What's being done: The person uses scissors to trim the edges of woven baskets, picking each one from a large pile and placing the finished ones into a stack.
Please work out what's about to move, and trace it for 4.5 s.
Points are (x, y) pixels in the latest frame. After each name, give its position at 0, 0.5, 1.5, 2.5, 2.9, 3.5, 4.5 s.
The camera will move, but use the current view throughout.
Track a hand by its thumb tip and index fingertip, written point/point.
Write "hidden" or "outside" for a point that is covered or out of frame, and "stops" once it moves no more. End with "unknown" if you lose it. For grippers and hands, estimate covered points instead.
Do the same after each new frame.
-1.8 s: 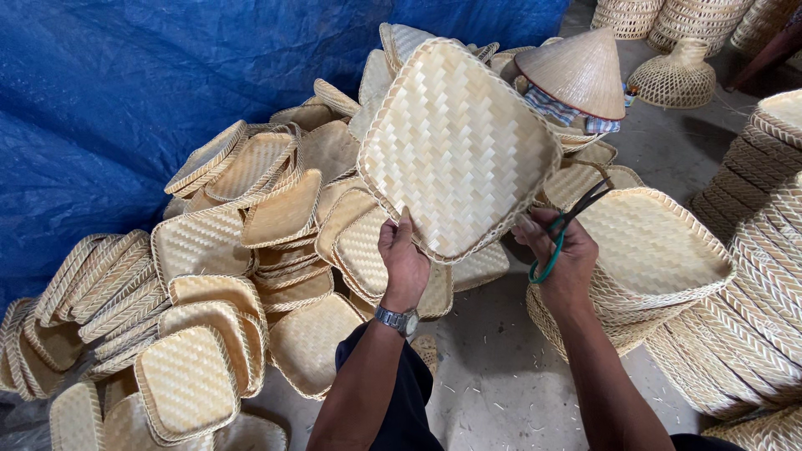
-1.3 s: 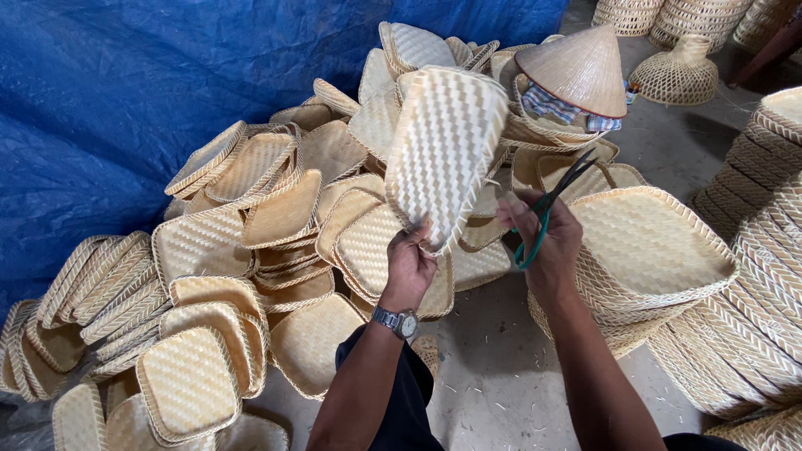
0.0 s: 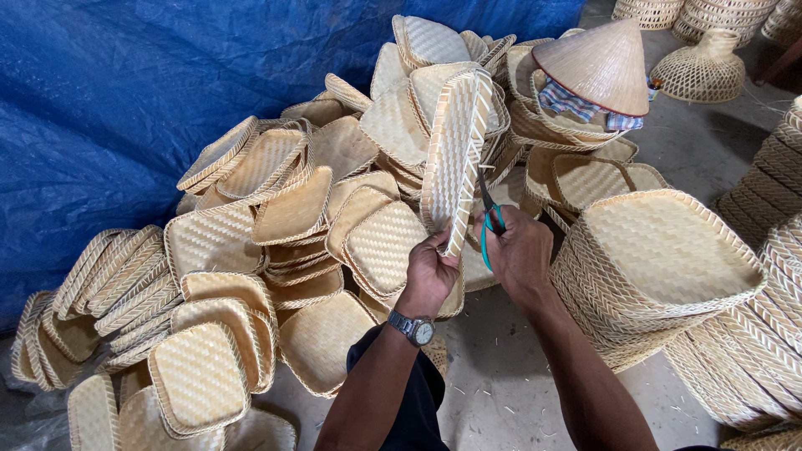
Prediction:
green-handled scissors: (489, 210) (493, 215) (505, 187) (594, 159) (595, 181) (594, 224) (645, 226)
square woven bamboo tray: (456, 160) (455, 160) (468, 164) (449, 143) (473, 133) (476, 111) (513, 220)
left hand: (443, 228)/(450, 221) (446, 229)/(454, 225) (453, 233)/(461, 229) (409, 213)/(400, 200) (399, 209)/(392, 188) (431, 218)/(440, 212) (421, 216)/(433, 213)
right hand: (478, 221)/(489, 225) (478, 226)/(501, 238) (494, 187)/(496, 188) (570, 149)/(558, 176) (564, 181)/(565, 193) (569, 209)/(569, 213) (628, 236)/(651, 230)

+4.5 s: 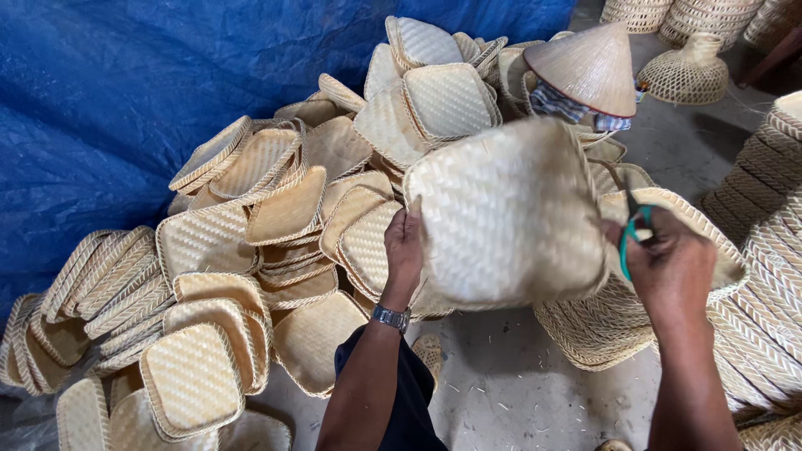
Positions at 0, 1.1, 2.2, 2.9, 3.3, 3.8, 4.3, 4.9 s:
green-handled scissors: (632, 219) (696, 255) (747, 268) (749, 270) (763, 272) outside outside (763, 327)
square woven bamboo tray: (505, 215) (610, 197) (647, 194) (661, 212) (654, 212) (652, 200) (655, 227) (655, 240)
left hand: (414, 212)/(426, 209) (488, 233)/(498, 221) (527, 240)/(533, 223) (530, 244)/(539, 236) (529, 243)/(538, 233) (566, 212)/(567, 214) (581, 219)/(576, 223) (570, 217)/(555, 212)
right hand: (616, 229)/(637, 223) (664, 251)/(666, 256) (726, 266)/(749, 284) (737, 261)/(741, 281) (752, 255)/(746, 276) (778, 312)/outside (774, 331)/outside (733, 326)/(773, 346)

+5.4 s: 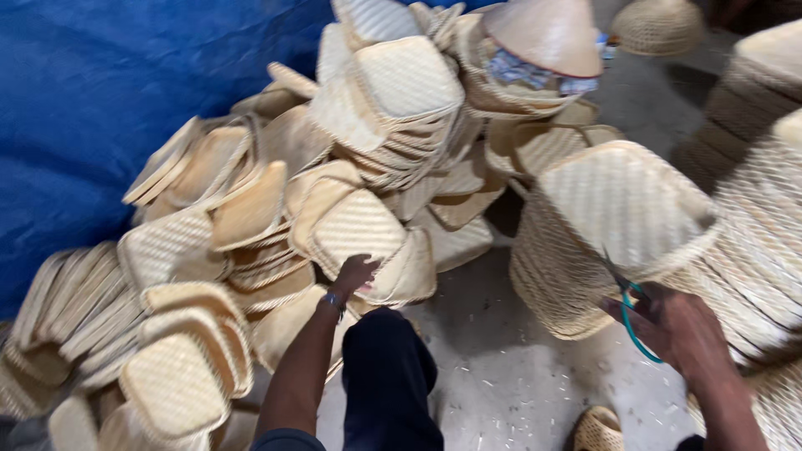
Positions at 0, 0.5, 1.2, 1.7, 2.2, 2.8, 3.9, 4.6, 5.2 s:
green-handled scissors: (627, 294) (602, 300) (590, 302) (570, 296) (560, 298) (589, 275) (654, 253) (617, 268) (617, 252)
square woven bamboo tray: (358, 233) (358, 233) (352, 237) (358, 284) (331, 327) (372, 178) (513, 196) (514, 280) (516, 228)
left hand: (382, 260)/(374, 256) (342, 334)/(334, 342) (328, 248)/(305, 258) (343, 312)/(337, 315) (295, 342)/(284, 339) (302, 212)/(299, 196) (437, 183)/(428, 153) (484, 220)/(486, 184) (536, 269)/(522, 223)
right hand: (607, 307)/(639, 306) (583, 313)/(623, 319) (578, 317)/(604, 304) (557, 311)/(585, 305) (548, 316)/(581, 309) (566, 280)/(592, 288) (622, 256)/(629, 249) (597, 276)/(613, 275) (588, 246)/(597, 254)

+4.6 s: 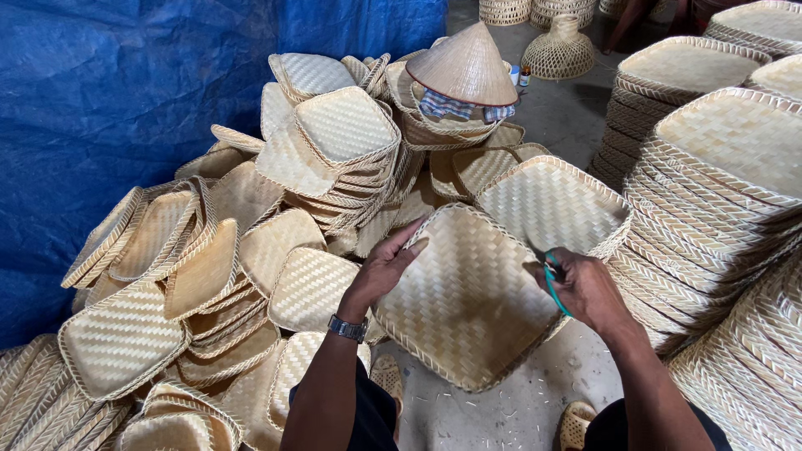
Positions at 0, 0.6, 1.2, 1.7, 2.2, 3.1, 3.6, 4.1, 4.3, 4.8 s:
green-handled scissors: (548, 267) (543, 253) (504, 256) (448, 214) (368, 233) (379, 208) (383, 207) (391, 207) (390, 209) (444, 158)
square woven bamboo tray: (466, 296) (458, 248) (447, 243) (416, 260) (389, 249) (360, 230) (350, 223) (346, 213) (341, 215) (350, 195)
left hand: (424, 246)/(421, 214) (475, 282)/(459, 242) (431, 267)/(426, 236) (405, 274)/(402, 242) (359, 270)/(352, 241) (329, 257)/(321, 232) (336, 258)/(324, 231) (338, 259)/(326, 233) (335, 258)/(323, 232) (380, 271)/(385, 244)
right hand: (533, 277)/(547, 274) (519, 253)/(529, 258) (478, 263)/(480, 251) (426, 228)/(438, 198) (381, 235)/(368, 212) (373, 230)/(406, 211) (390, 216)/(405, 209) (397, 215)/(416, 210) (392, 219)/(415, 210) (419, 166)/(423, 181)

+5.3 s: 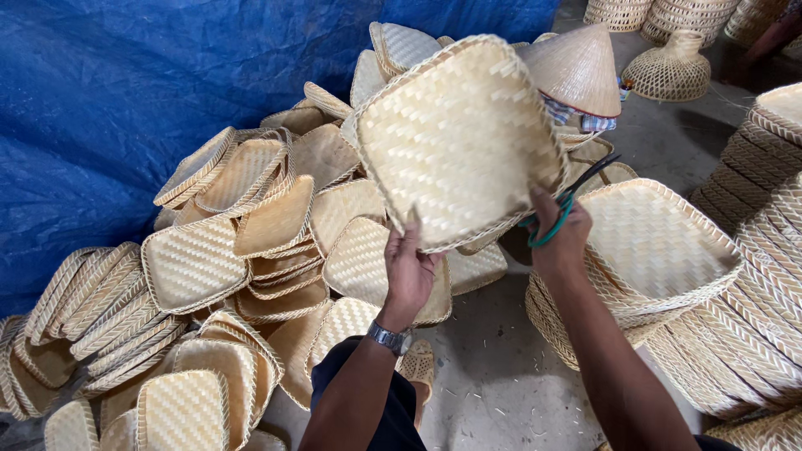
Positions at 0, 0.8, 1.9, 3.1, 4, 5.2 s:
green-handled scissors: (566, 200) (579, 189) (520, 240) (494, 252) (592, 195) (662, 255)
square woven bamboo tray: (460, 144) (468, 162) (405, 153) (404, 140) (442, 163) (582, 210)
left hand: (409, 225)/(415, 207) (380, 210)/(384, 194) (368, 201)/(370, 183) (346, 201)/(352, 181) (365, 205)/(367, 192) (497, 274)/(510, 232)
right hand: (539, 190)/(535, 197) (548, 194)/(551, 192) (499, 246)/(526, 235) (477, 259)/(494, 244) (565, 191)/(570, 194) (647, 252)/(647, 264)

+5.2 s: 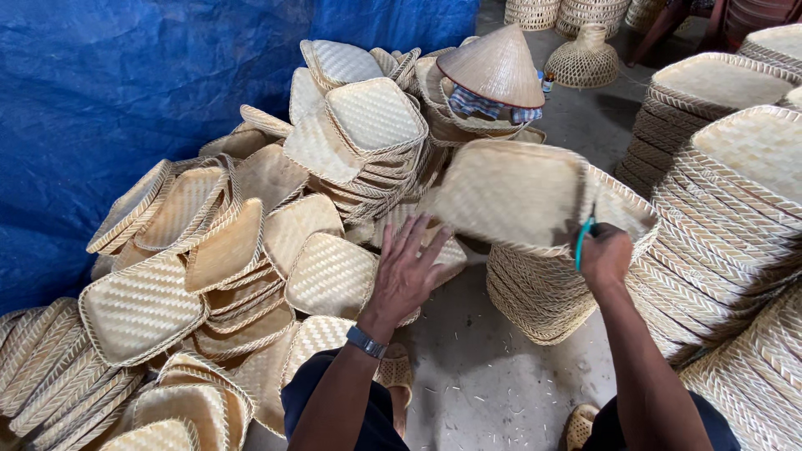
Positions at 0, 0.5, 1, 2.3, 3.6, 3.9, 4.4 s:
green-handled scissors: (588, 225) (632, 245) (632, 252) (542, 320) (508, 270) (521, 229) (540, 226)
square woven bamboo tray: (514, 195) (592, 198) (590, 203) (576, 207) stops
square woven bamboo tray: (321, 352) (321, 352) (321, 352) (324, 363) (334, 199) (381, 182) (432, 186)
left hand: (444, 268)/(447, 226) (442, 274)/(440, 242) (442, 278)/(440, 245) (327, 398)/(309, 409) (263, 223)/(261, 209) (300, 207)/(303, 198) (338, 210)/(333, 194)
right hand: (575, 225)/(578, 236) (615, 235)/(627, 252) (612, 241)/(617, 263) (528, 320)/(535, 322) (489, 273)/(502, 273) (501, 237)/(500, 232) (513, 229)/(512, 233)

